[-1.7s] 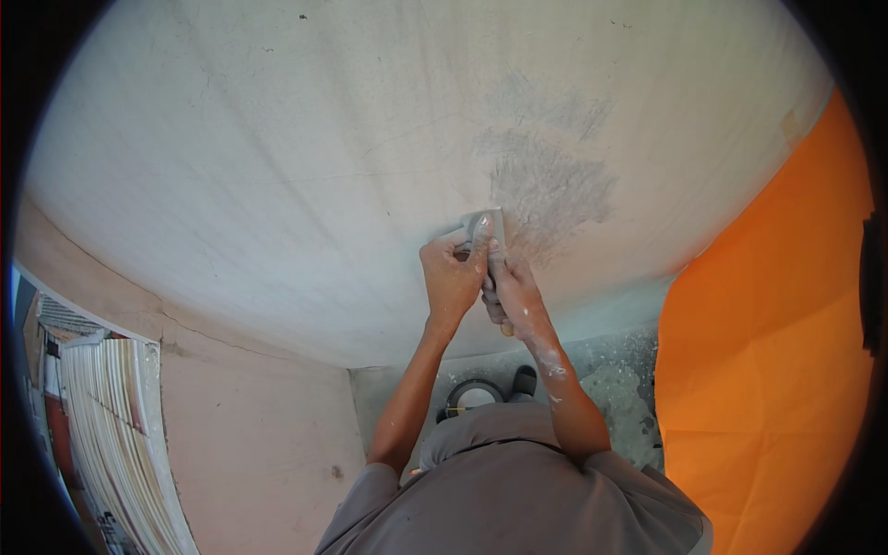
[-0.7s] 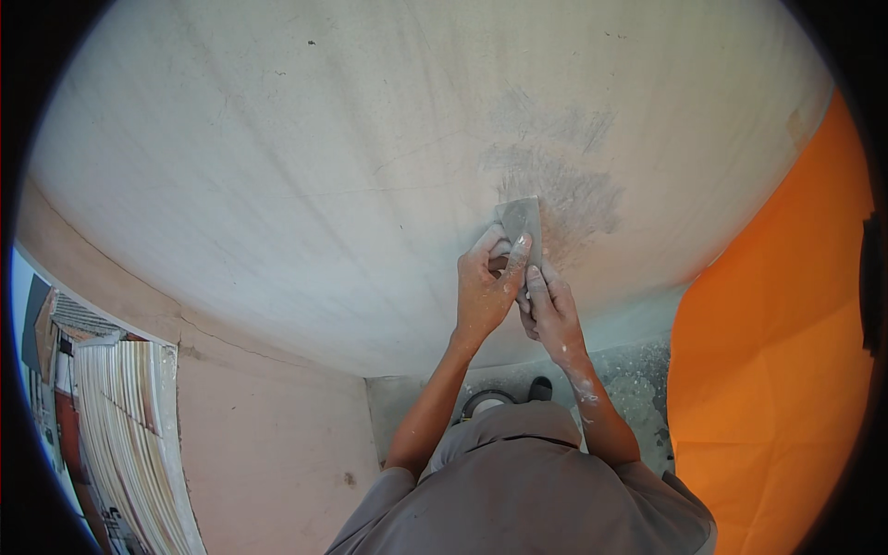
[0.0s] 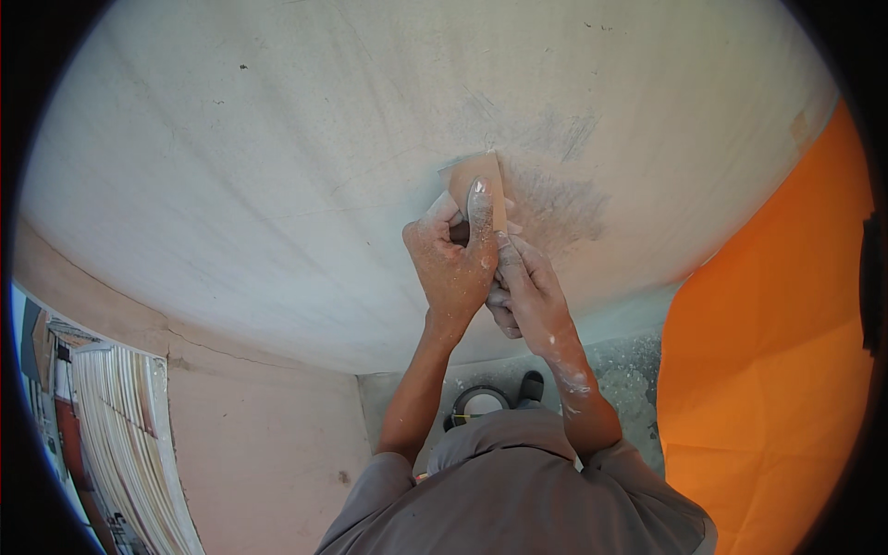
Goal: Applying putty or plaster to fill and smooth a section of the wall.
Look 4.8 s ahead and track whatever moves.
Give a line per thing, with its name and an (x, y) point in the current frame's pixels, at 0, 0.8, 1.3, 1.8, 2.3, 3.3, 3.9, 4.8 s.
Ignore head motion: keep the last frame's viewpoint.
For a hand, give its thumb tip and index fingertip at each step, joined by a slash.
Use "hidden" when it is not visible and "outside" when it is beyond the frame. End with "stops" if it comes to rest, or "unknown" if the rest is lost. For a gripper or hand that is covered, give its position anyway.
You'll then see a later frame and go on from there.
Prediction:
metal putty knife: (493, 219) (509, 252) (524, 229) (529, 250) (537, 245) (550, 245) (531, 244) (538, 231)
left hand: (488, 189)/(502, 207) (508, 215)/(518, 233) (528, 193)/(528, 220) (536, 224)/(530, 251) (540, 208)/(537, 233) (549, 214)/(544, 241) (528, 219)/(529, 242) (540, 219)/(530, 238)
right hand: (501, 243)/(486, 270) (515, 266)/(498, 280) (525, 252)/(513, 285) (531, 273)/(523, 306) (544, 251)/(534, 288) (555, 255)/(557, 295) (539, 249)/(528, 284) (542, 236)/(534, 278)

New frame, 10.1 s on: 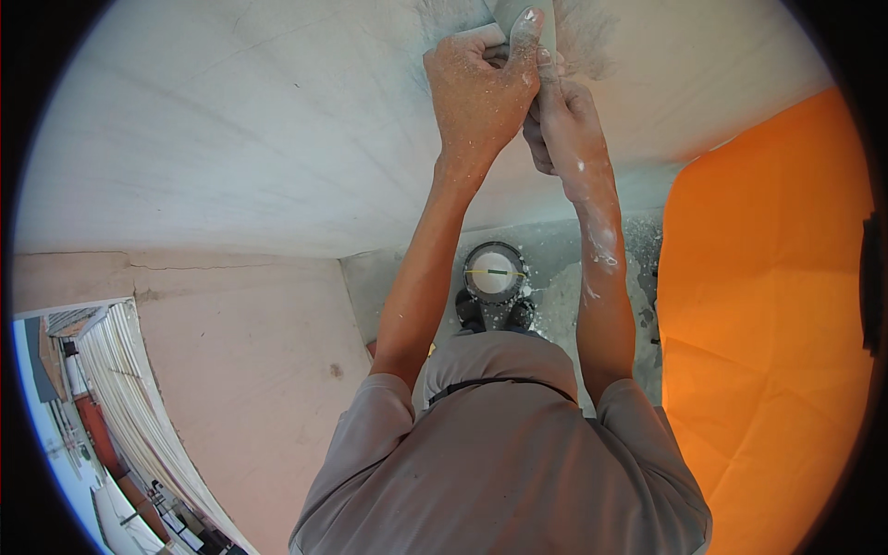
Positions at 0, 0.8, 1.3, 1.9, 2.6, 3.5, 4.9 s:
metal putty knife: (538, 53) (528, 73) (531, 46) (537, 42) (533, 57) (517, 39) (521, 48)
left hand: (544, 20)/(535, 59) (530, 56)/(511, 90) (536, 17)/(529, 53) (534, 23)/(531, 58) (534, 21)/(542, 70) (514, 10)/(501, 64) (532, 28)/(495, 78)
right hand: (538, 55)/(535, 125) (526, 77)/(517, 137) (526, 65)/(516, 130) (538, 50)/(524, 118) (536, 62)/(533, 121) (525, 35)/(527, 101) (532, 54)/(526, 114)

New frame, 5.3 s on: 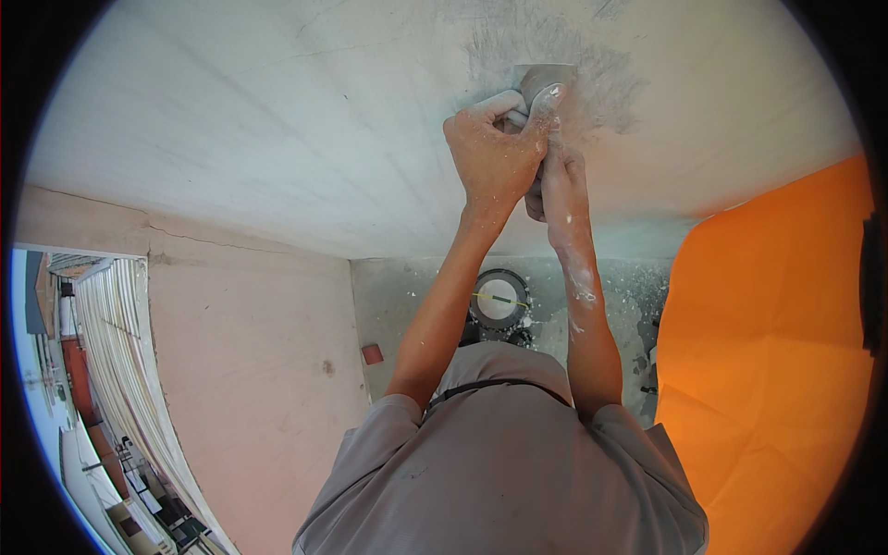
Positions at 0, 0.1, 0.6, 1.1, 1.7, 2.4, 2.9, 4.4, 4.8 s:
metal putty knife: (549, 115) (551, 111) (555, 111) (553, 107) (563, 105) (574, 96) (568, 94) (453, 121) (452, 137)
left hand: (559, 90)/(534, 128) (555, 92)/(533, 130) (559, 105)/(527, 135) (561, 97)/(539, 127) (567, 84)/(543, 105) (584, 68)/(567, 97) (573, 71)/(541, 116) (449, 92)/(442, 125) (448, 113)/(431, 152)
right hand: (556, 113)/(534, 167) (554, 114)/(544, 166) (558, 119)/(557, 169) (560, 116)/(555, 176) (566, 110)/(564, 176) (581, 93)/(556, 151) (574, 93)/(566, 153) (460, 121)/(454, 178) (455, 139)/(447, 191)

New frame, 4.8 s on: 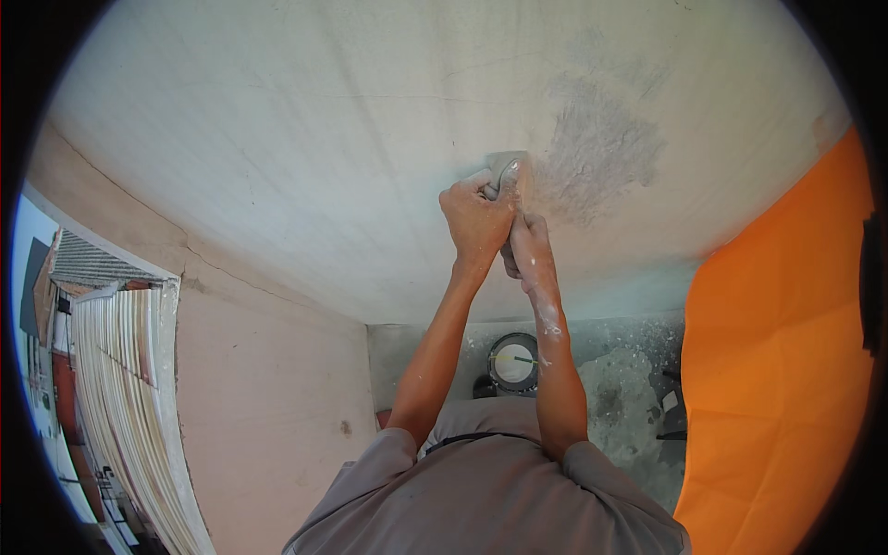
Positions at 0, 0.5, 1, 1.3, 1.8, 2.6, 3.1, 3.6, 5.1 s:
metal putty knife: (516, 194) (515, 195) (517, 183) (520, 196) (525, 184) (527, 170) (529, 175) (527, 176) (539, 156)
left hand: (518, 173)/(501, 206) (513, 171)/(504, 202) (520, 155)/(504, 188) (524, 168)/(512, 198) (525, 158)/(514, 185) (524, 141)/(517, 176) (530, 141)/(522, 177) (528, 141)/(517, 180) (542, 129)/(524, 161)
right hand: (515, 197)/(507, 242) (509, 206)/(507, 241) (513, 192)/(507, 233) (517, 202)/(507, 244) (521, 192)/(510, 232) (529, 174)/(515, 219) (530, 177)/(517, 219) (523, 183)/(513, 222) (537, 163)/(521, 206)

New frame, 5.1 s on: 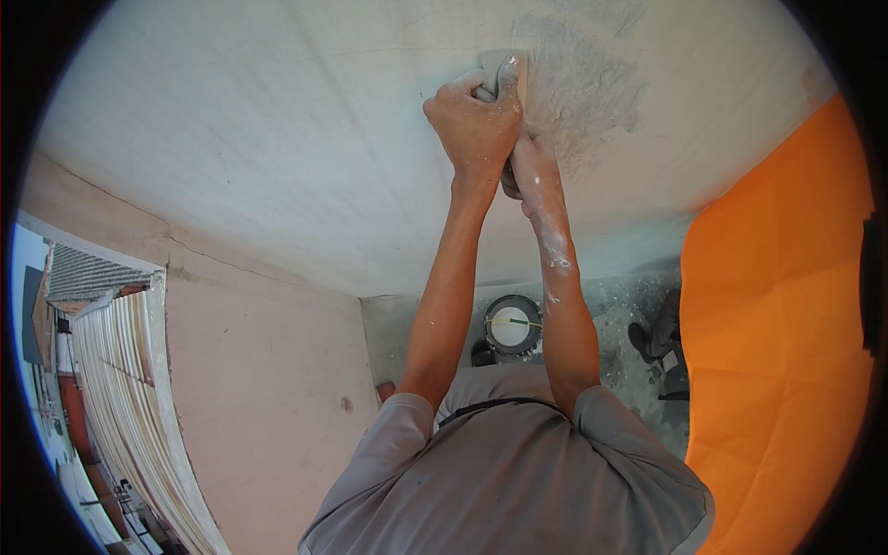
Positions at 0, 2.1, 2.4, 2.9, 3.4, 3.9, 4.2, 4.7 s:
metal putty knife: (515, 101) (506, 116) (506, 112) (524, 119) (515, 98) (521, 120) (521, 114) (520, 99)
left hand: (515, 72)/(499, 107) (506, 76)/(485, 123) (508, 75)/(490, 114) (528, 88)/(508, 129) (510, 63)/(504, 111) (523, 81)/(507, 127) (521, 82)/(507, 114) (520, 64)/(506, 101)
right hand: (513, 109)/(499, 154) (507, 124)/(505, 162) (506, 120)/(501, 160) (521, 124)/(512, 163) (517, 106)/(516, 145) (520, 120)/(519, 163) (520, 120)/(517, 159) (521, 108)/(519, 147)

